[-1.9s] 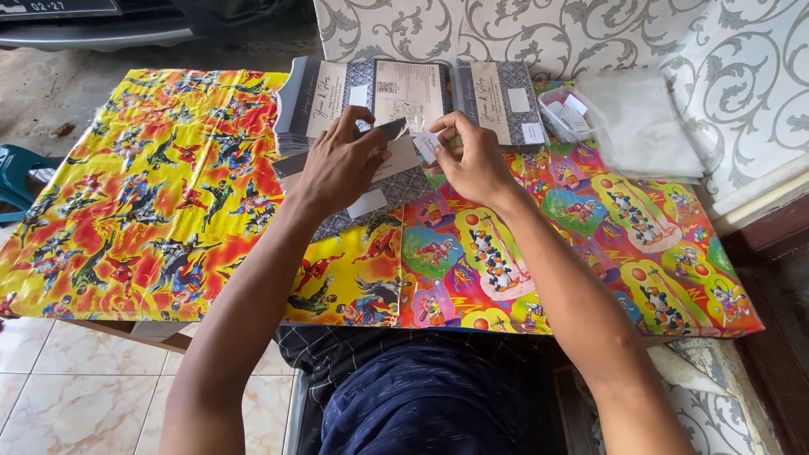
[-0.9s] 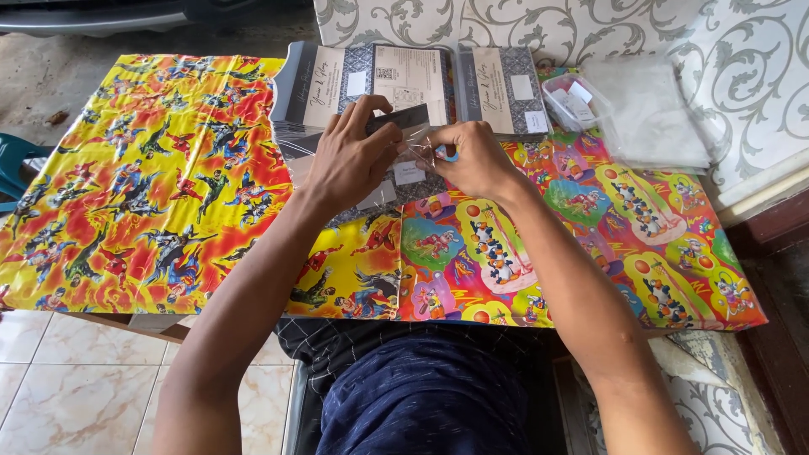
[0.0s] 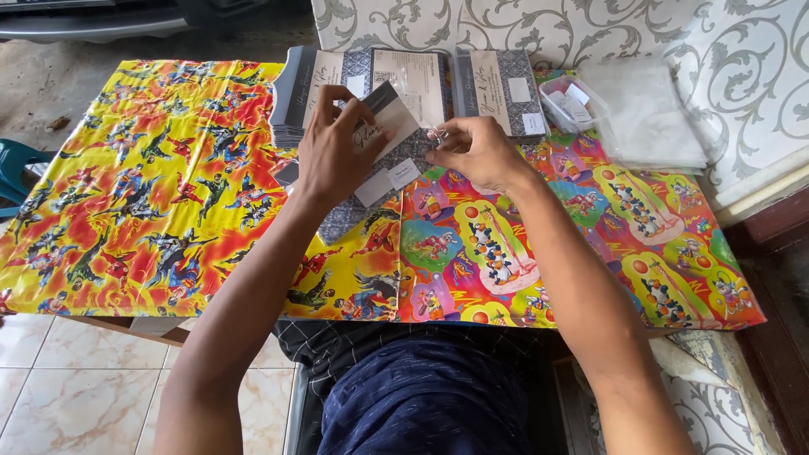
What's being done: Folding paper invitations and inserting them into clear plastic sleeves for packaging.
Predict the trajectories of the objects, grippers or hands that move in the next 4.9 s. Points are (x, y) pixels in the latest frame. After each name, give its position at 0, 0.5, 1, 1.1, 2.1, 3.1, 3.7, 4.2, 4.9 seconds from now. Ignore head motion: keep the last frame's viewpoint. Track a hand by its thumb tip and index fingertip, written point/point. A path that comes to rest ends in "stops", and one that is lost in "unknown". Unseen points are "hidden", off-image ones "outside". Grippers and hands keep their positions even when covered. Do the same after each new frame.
grey and beige invitation in clear plastic sleeve: (367, 164) (424, 207) (430, 223) stops
small white label card: (403, 173) (457, 178) (453, 190) stops
left hand: (388, 131)/(371, 124) (387, 148)/(363, 119) (383, 165)/(392, 140) (382, 165)/(391, 141) (387, 168)/(392, 168) (383, 175)/(387, 173) (375, 186)/(389, 175) (367, 191)/(380, 185) (368, 172)/(375, 161)
right hand: (427, 158)/(433, 141) (459, 150)/(448, 143) (454, 160)/(442, 154) (454, 160)/(443, 153) (451, 161)/(444, 162) (451, 158)/(448, 167) (452, 162)/(449, 170) (460, 169)/(454, 176) (478, 165)/(462, 164)

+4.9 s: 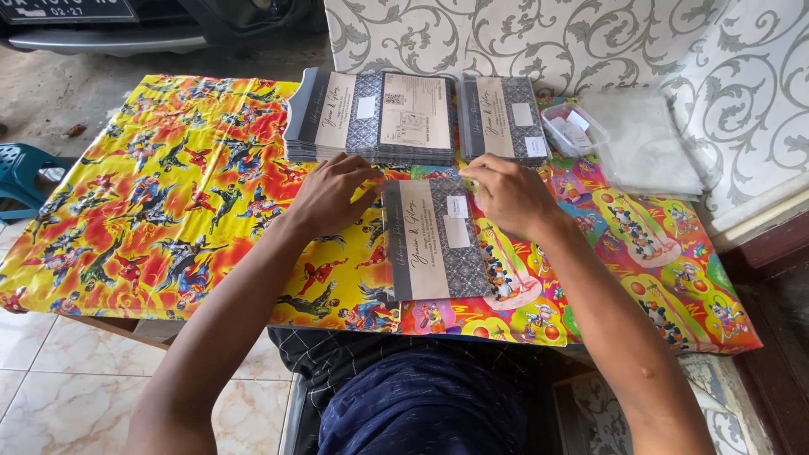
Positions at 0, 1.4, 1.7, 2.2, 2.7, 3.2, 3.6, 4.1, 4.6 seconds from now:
left hand: (376, 188)/(383, 177) (409, 169)/(409, 166) (406, 176)/(403, 173) (404, 179)/(401, 175) (405, 179)/(401, 176) (403, 179)/(400, 174) (399, 182)/(405, 176) stops
right hand: (481, 184)/(466, 182) (423, 160)/(434, 159) (419, 172)/(432, 170) (414, 178)/(427, 178) (416, 176)/(427, 183) stops

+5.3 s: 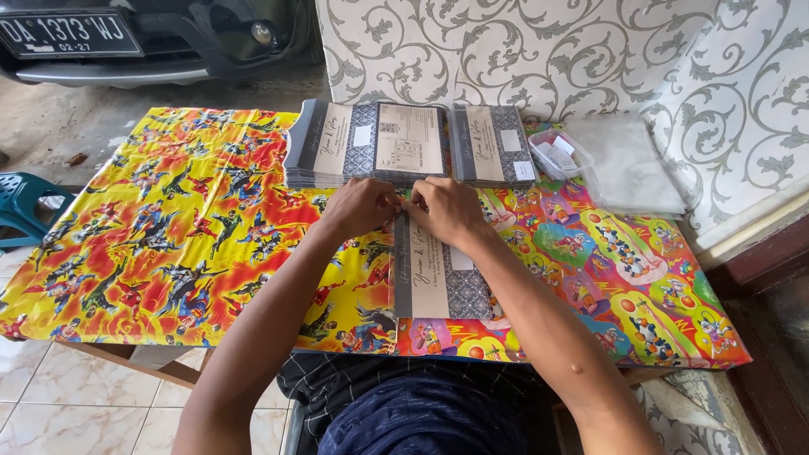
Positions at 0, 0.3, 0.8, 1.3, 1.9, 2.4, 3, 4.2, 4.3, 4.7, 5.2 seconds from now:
right hand: (409, 203)/(418, 207) (411, 204)/(418, 207) (413, 200)/(430, 198) (410, 202)/(425, 203) (407, 206)/(426, 203) (427, 207)/(448, 195) (471, 207)/(483, 194) (474, 208)/(477, 198) (472, 207)/(476, 199) (460, 208)/(466, 203) (402, 206)/(431, 210)

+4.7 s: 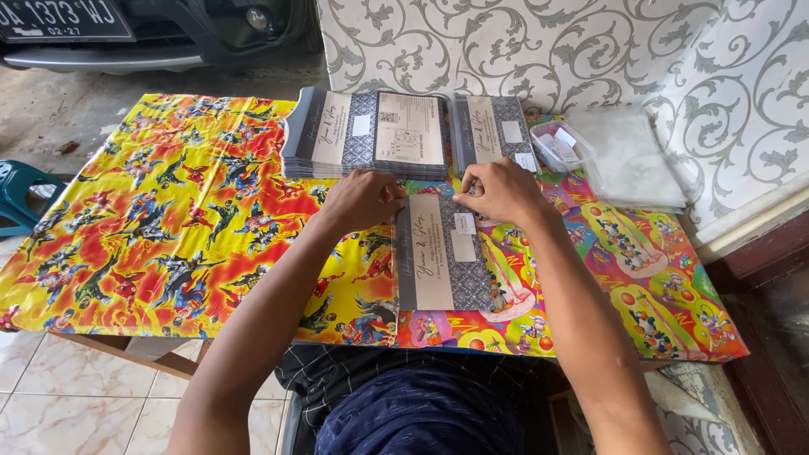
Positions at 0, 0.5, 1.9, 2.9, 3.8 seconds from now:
right hand: (462, 200)/(468, 195) (403, 197)/(432, 202) (405, 196)/(424, 203) (392, 198)/(425, 202) (392, 189)/(424, 200)

